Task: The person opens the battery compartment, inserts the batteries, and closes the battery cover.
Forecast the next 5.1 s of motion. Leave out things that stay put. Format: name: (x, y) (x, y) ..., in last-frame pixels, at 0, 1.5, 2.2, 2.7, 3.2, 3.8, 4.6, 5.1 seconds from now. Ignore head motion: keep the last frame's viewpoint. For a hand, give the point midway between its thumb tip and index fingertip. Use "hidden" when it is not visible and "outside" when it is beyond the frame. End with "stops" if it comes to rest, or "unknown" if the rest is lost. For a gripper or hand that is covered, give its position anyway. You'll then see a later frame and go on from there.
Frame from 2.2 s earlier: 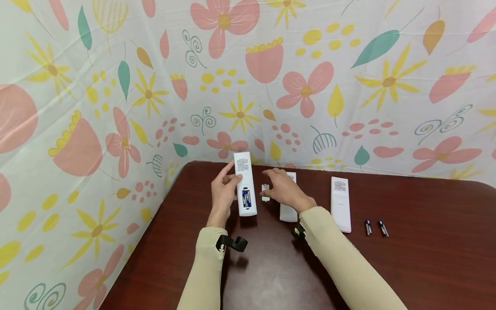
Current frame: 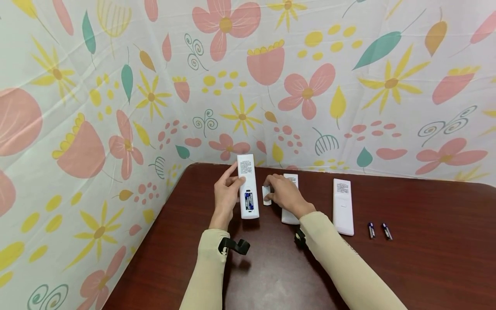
white battery cover: (267, 195) (268, 192) (268, 190) (262, 194) (253, 200) stops
right hand: (273, 193) (276, 187) (275, 184) (269, 187) (260, 194) (260, 194) (262, 186) (262, 183)

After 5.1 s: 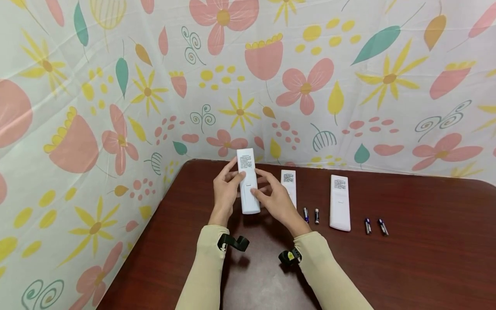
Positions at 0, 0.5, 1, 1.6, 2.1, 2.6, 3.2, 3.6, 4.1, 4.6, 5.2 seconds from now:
white remote control: (248, 181) (250, 181) (250, 178) (252, 177) (248, 178) (248, 182) (247, 191) (245, 195) (244, 198) stops
white battery cover: (250, 197) (251, 197) (251, 197) (251, 197) (249, 197) (249, 199) (247, 206) (247, 209) (245, 211) stops
left hand: (248, 164) (250, 164) (250, 164) (250, 164) (248, 164) (248, 167) (247, 174) (247, 179) (247, 182) (247, 185) (247, 187)
right hand: (260, 179) (261, 179) (261, 179) (264, 181) (269, 180) (261, 186) (258, 191) (258, 195) (256, 199) (255, 202) (254, 205)

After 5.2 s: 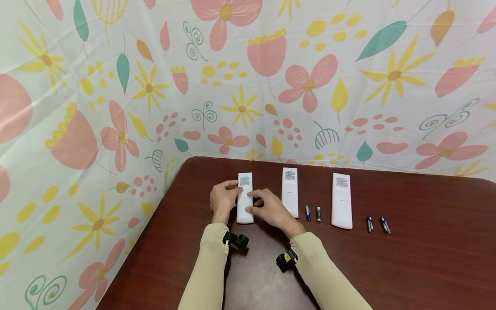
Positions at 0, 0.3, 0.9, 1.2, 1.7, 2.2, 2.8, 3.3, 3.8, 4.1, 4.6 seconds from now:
white remote control: (290, 193) (290, 193) (290, 193) (290, 193) (290, 193) (292, 193) (292, 193) (291, 190) (291, 183) stops
left hand: (249, 184) (249, 184) (250, 170) (267, 168) (289, 166) (291, 172) (292, 176) (292, 175) (290, 166) stops
right hand: (255, 202) (255, 202) (264, 197) (282, 189) (304, 184) (306, 185) (302, 190) (299, 190) (299, 183) stops

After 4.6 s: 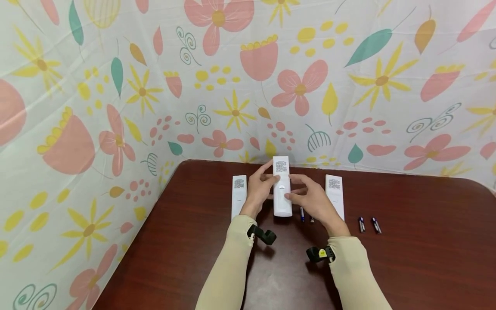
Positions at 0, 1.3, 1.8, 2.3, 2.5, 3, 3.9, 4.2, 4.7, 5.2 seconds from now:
white battery cover: (282, 201) (282, 198) (282, 198) (283, 197) (283, 197) (283, 197) (284, 196) (285, 195) (290, 190) (297, 182)
right hand: (296, 185) (310, 206) (301, 188) (292, 190) (291, 192) (291, 193) (292, 192) (294, 191) (300, 185) (307, 177)

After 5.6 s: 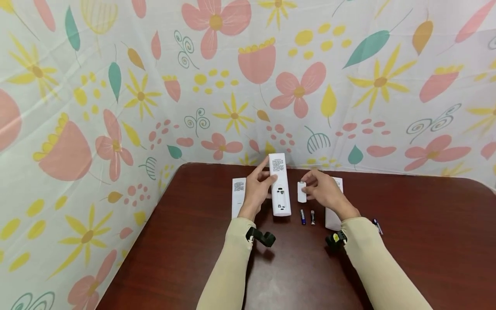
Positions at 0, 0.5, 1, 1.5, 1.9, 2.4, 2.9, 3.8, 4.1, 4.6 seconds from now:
blue and silver battery: (302, 216) (302, 216) (302, 216) (302, 216) (302, 216) (302, 216) (300, 215) (295, 205) (294, 195) (287, 193)
right hand: (310, 185) (313, 189) (313, 190) (316, 191) (316, 198) (310, 209) (308, 211) (304, 206) (302, 195) (296, 194)

